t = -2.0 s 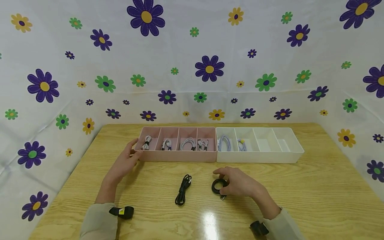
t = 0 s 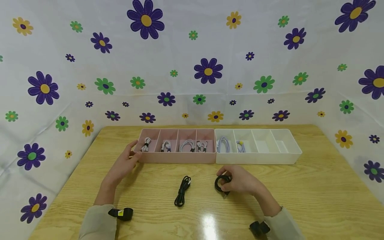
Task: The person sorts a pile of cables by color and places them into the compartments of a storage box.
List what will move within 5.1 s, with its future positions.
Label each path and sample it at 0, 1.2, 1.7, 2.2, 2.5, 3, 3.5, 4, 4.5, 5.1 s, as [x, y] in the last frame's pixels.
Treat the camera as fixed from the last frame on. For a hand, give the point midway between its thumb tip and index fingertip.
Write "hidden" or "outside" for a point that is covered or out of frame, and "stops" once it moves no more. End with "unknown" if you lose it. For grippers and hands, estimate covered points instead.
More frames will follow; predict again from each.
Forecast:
round coiled black cable: [223, 184] [221, 174] [225, 166] [237, 159] [247, 149] [265, 134] [268, 134] [263, 137] [262, 138] [260, 140]
right hand: [212, 178] [213, 169] [216, 162] [228, 155] [237, 145] [258, 127] [262, 125] [256, 126] [255, 125] [250, 129]

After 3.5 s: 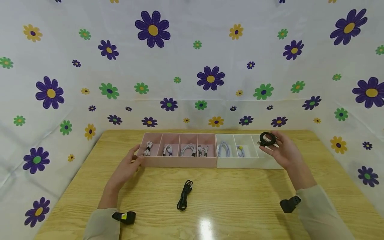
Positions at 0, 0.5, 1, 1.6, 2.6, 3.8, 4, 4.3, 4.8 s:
round coiled black cable: [268, 139] [263, 142] [262, 142] [259, 145] [259, 146] [259, 149] stops
right hand: [262, 130] [256, 131] [255, 130] [250, 134] [249, 134] [251, 131] stops

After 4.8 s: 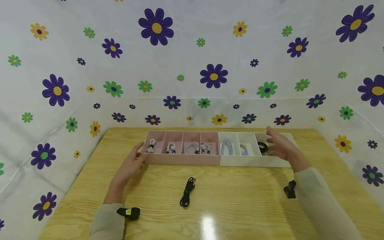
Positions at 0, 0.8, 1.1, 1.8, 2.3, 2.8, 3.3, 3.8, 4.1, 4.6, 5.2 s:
long bundled black cable: [188, 192] [188, 192] [188, 192] [188, 192] [188, 192] [188, 192] [188, 192] [187, 192] [188, 191] [196, 190] [198, 190]
right hand: [256, 129] [255, 127] [254, 126] [231, 135] [201, 154] [186, 166] [181, 180] [179, 185] [178, 184] [182, 184] [183, 182]

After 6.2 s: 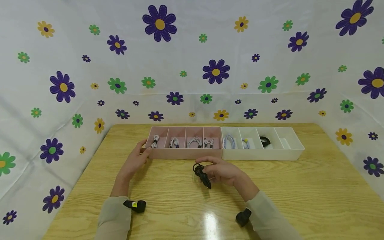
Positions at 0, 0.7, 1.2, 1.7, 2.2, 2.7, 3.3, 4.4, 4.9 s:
long bundled black cable: [202, 175] [211, 169] [223, 165] [241, 158] [258, 157] [274, 151] [287, 142] [287, 134] [285, 136]
right hand: [193, 162] [202, 158] [213, 150] [233, 141] [251, 140] [267, 134] [283, 126] [278, 119] [276, 120]

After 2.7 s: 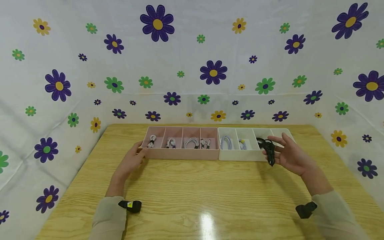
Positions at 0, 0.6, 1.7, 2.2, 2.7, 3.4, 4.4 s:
long bundled black cable: [270, 152] [283, 143] [284, 136] [281, 138] [279, 140] [280, 142] [280, 143]
right hand: [263, 135] [279, 128] [275, 120] [272, 122] [269, 125] stops

